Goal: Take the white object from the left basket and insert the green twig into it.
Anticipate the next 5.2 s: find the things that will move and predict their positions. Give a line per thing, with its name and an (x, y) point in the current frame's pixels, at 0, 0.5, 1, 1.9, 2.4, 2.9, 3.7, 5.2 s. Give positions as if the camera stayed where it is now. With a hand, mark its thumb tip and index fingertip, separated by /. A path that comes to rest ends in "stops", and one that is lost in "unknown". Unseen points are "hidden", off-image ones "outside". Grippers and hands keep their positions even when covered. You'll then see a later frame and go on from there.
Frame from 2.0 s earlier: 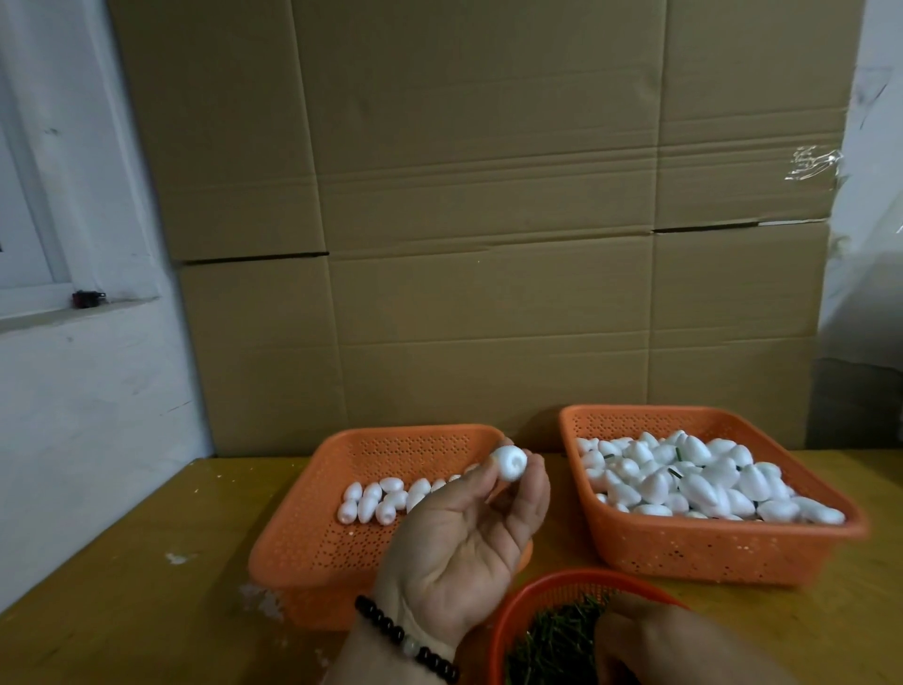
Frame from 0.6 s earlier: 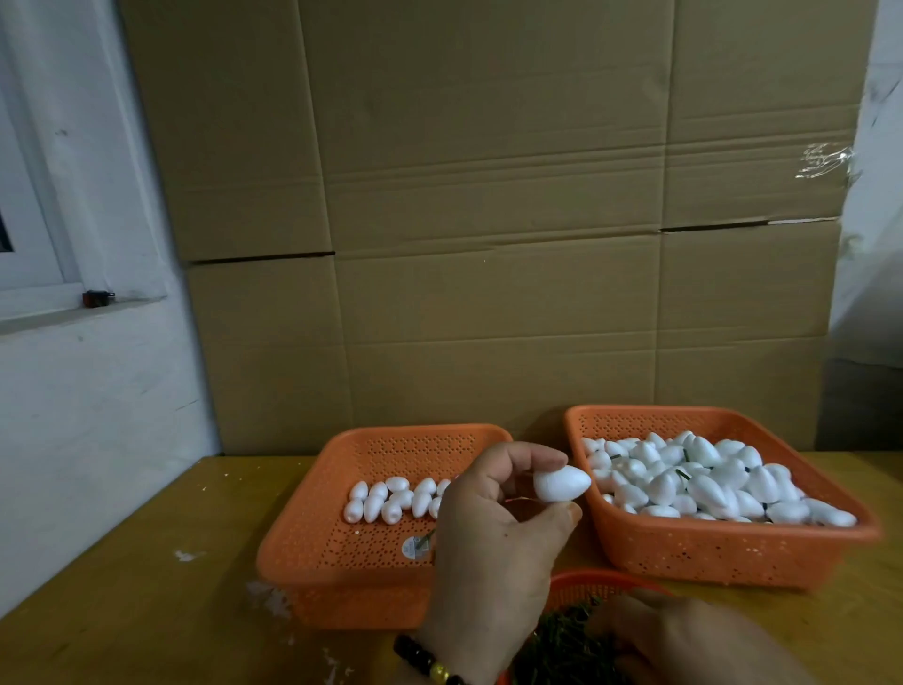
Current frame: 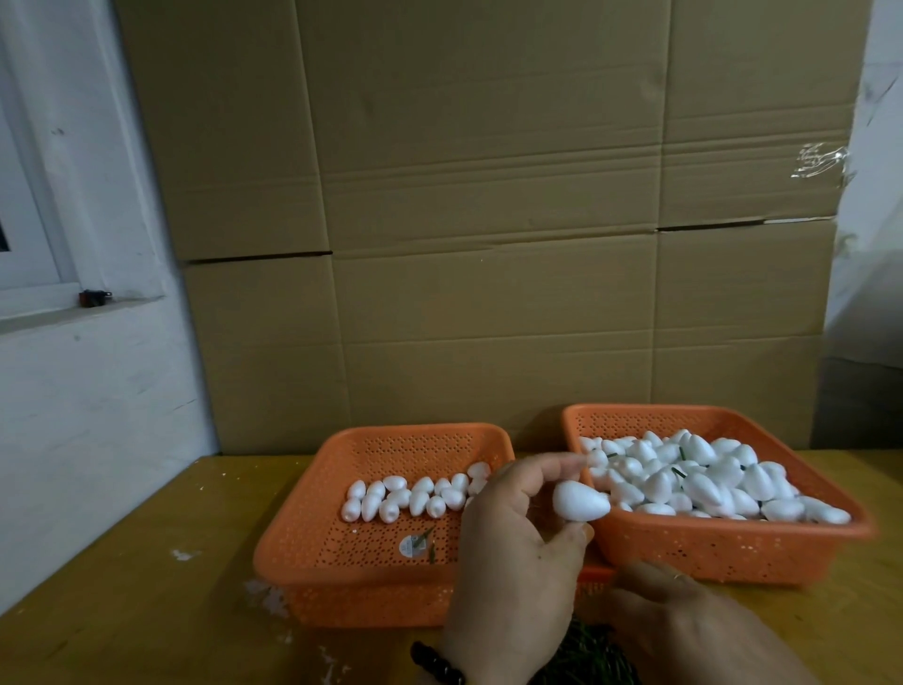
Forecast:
white foam bud: (580, 501) (554, 476) (558, 481) (605, 507) (611, 511) (613, 513) (595, 500) (628, 523)
green twig: hidden hidden (630, 528) (636, 519) (641, 523) (643, 525) (630, 510) (587, 528)
left hand: (582, 520)/(605, 464) (583, 506)/(577, 463) (567, 491)/(593, 493) (634, 545)/(645, 512) (642, 551)/(656, 520) (646, 552)/(659, 521) (618, 533)/(625, 498) (649, 553)/(633, 472)

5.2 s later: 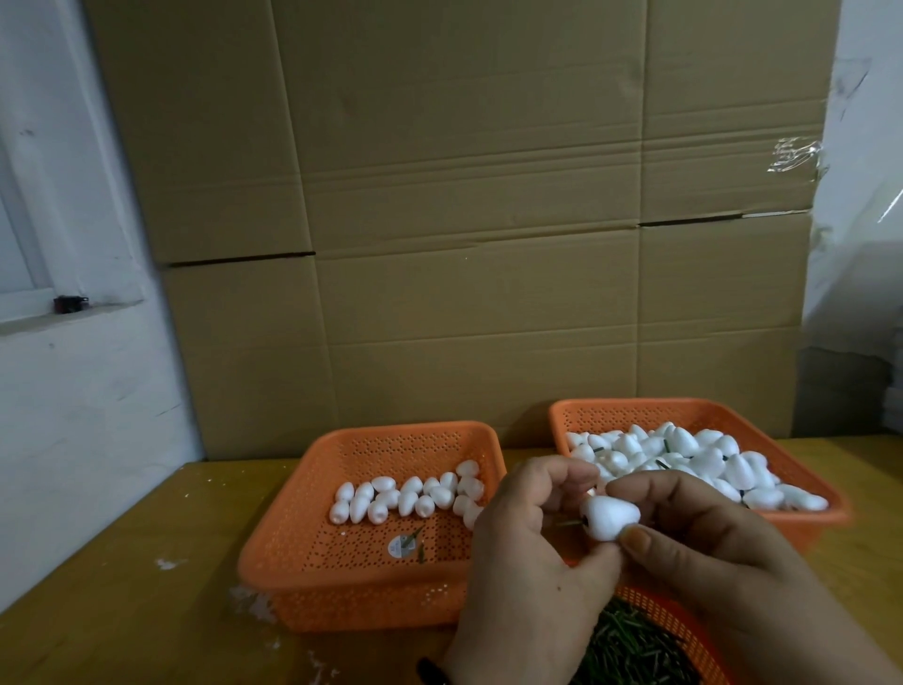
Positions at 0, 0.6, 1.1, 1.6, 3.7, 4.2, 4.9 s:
white foam bud: (610, 517) (584, 487) (573, 483) (605, 505) hidden hidden hidden
left hand: (630, 545)/(613, 466) (589, 504)/(587, 481) (565, 485)/(613, 498) (603, 506)/(661, 525) unknown
right hand: (628, 559)/(599, 515) (619, 566)/(597, 473) (630, 532)/(600, 469) (620, 542)/(593, 479) unknown

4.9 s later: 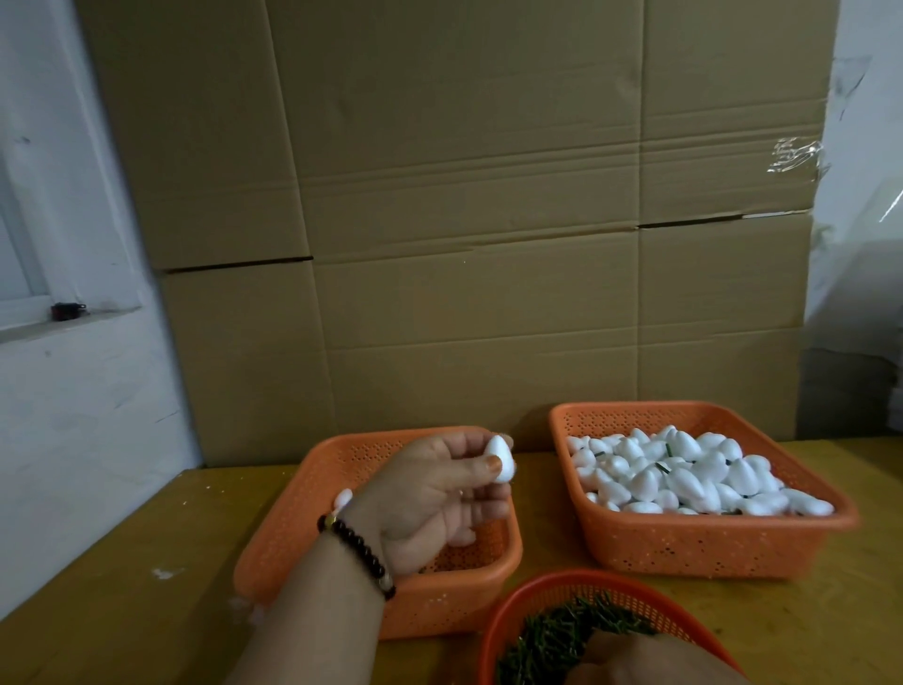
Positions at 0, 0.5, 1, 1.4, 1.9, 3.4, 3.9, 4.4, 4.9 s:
white foam bud: hidden hidden hidden (499, 487) (511, 497) (563, 509) (560, 513) (565, 519) (568, 516)

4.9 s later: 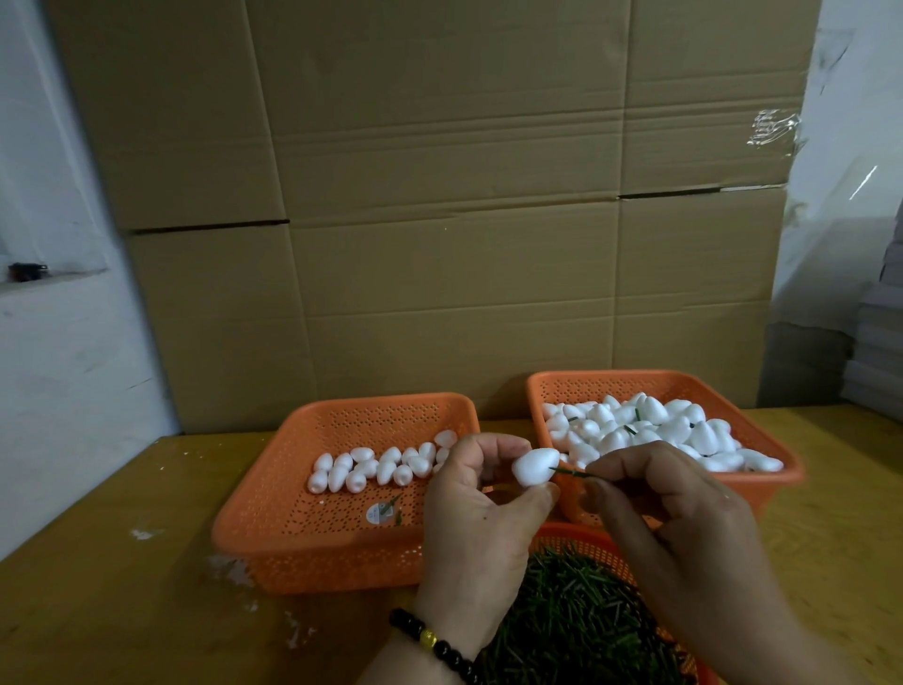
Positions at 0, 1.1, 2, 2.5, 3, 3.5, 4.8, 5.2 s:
white foam bud: (535, 466) (528, 464) (549, 476) (550, 478) (551, 477) (542, 471) hidden hidden
left hand: (556, 486)/(541, 443) (540, 463)/(564, 457) (556, 477)/(585, 471) (560, 478)/(586, 480) (557, 477)/(583, 481) (548, 468)/(586, 469) (397, 450)/(405, 440) unknown
right hand: (582, 484)/(589, 479) (577, 485)/(584, 477) (586, 492)/(579, 480) (584, 491)/(579, 481) (585, 490)/(579, 482) (562, 517)/(572, 468) (706, 462)/(713, 430) unknown

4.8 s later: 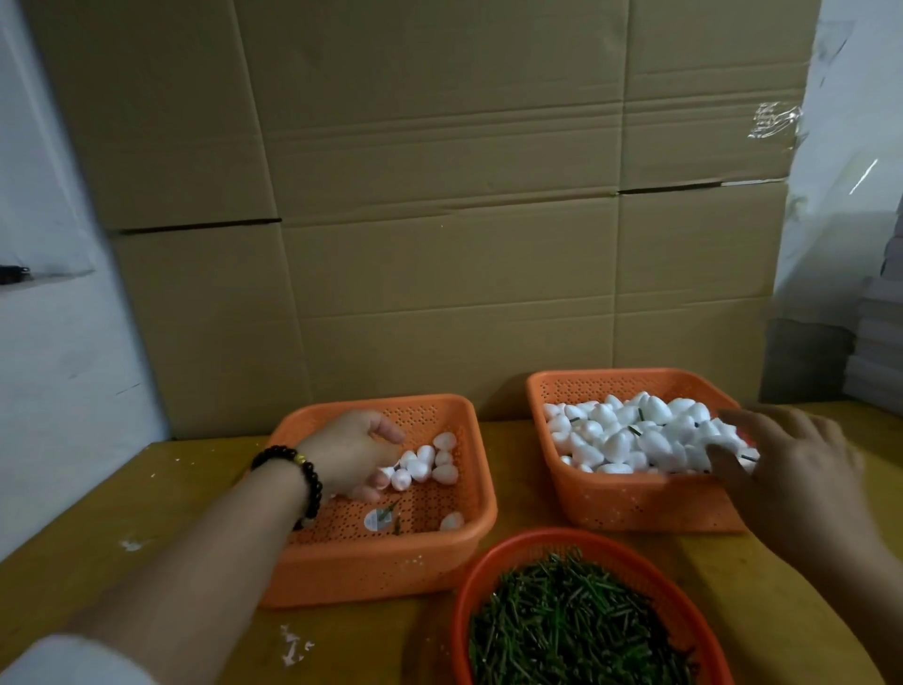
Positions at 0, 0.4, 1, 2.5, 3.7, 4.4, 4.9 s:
white foam bud: (451, 521) (451, 521) hidden (486, 462) (516, 471) (538, 485) (553, 492)

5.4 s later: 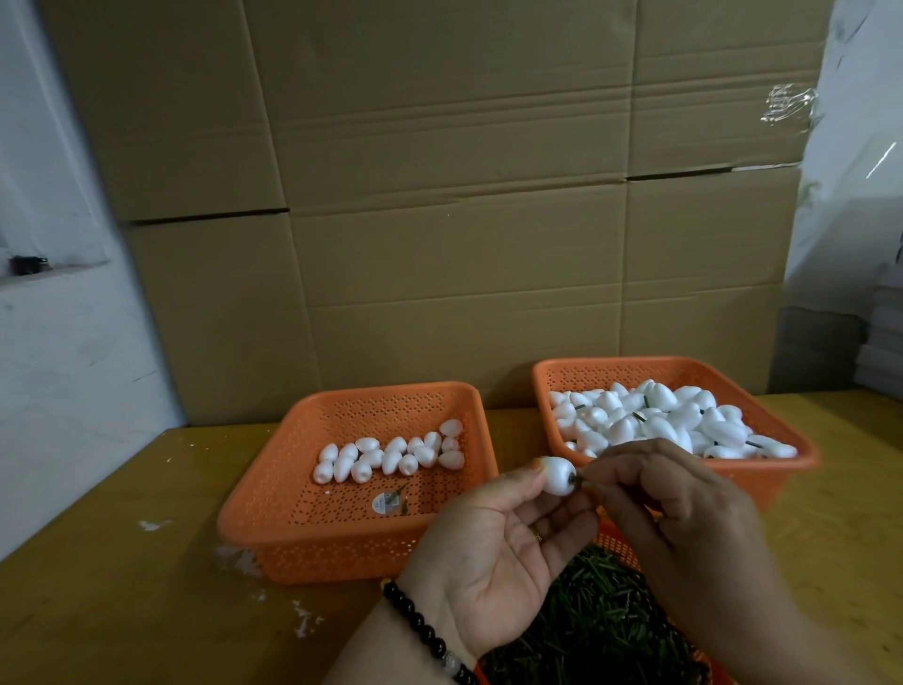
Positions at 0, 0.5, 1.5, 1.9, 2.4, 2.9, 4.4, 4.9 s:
white foam bud: (556, 475) (556, 475) (551, 473) (544, 464) (553, 465) (550, 474) (681, 384) (681, 384)
left hand: (560, 475)/(582, 475) (560, 477)/(577, 469) (555, 473)/(568, 457) (557, 474)/(552, 450) (557, 481)/(555, 444) (570, 485)/(539, 416) unknown
right hand: (594, 485)/(588, 479) (593, 485)/(588, 479) (584, 489)/(577, 470) (573, 509)/(577, 464) (566, 512)/(572, 463) (573, 517)/(566, 450) unknown

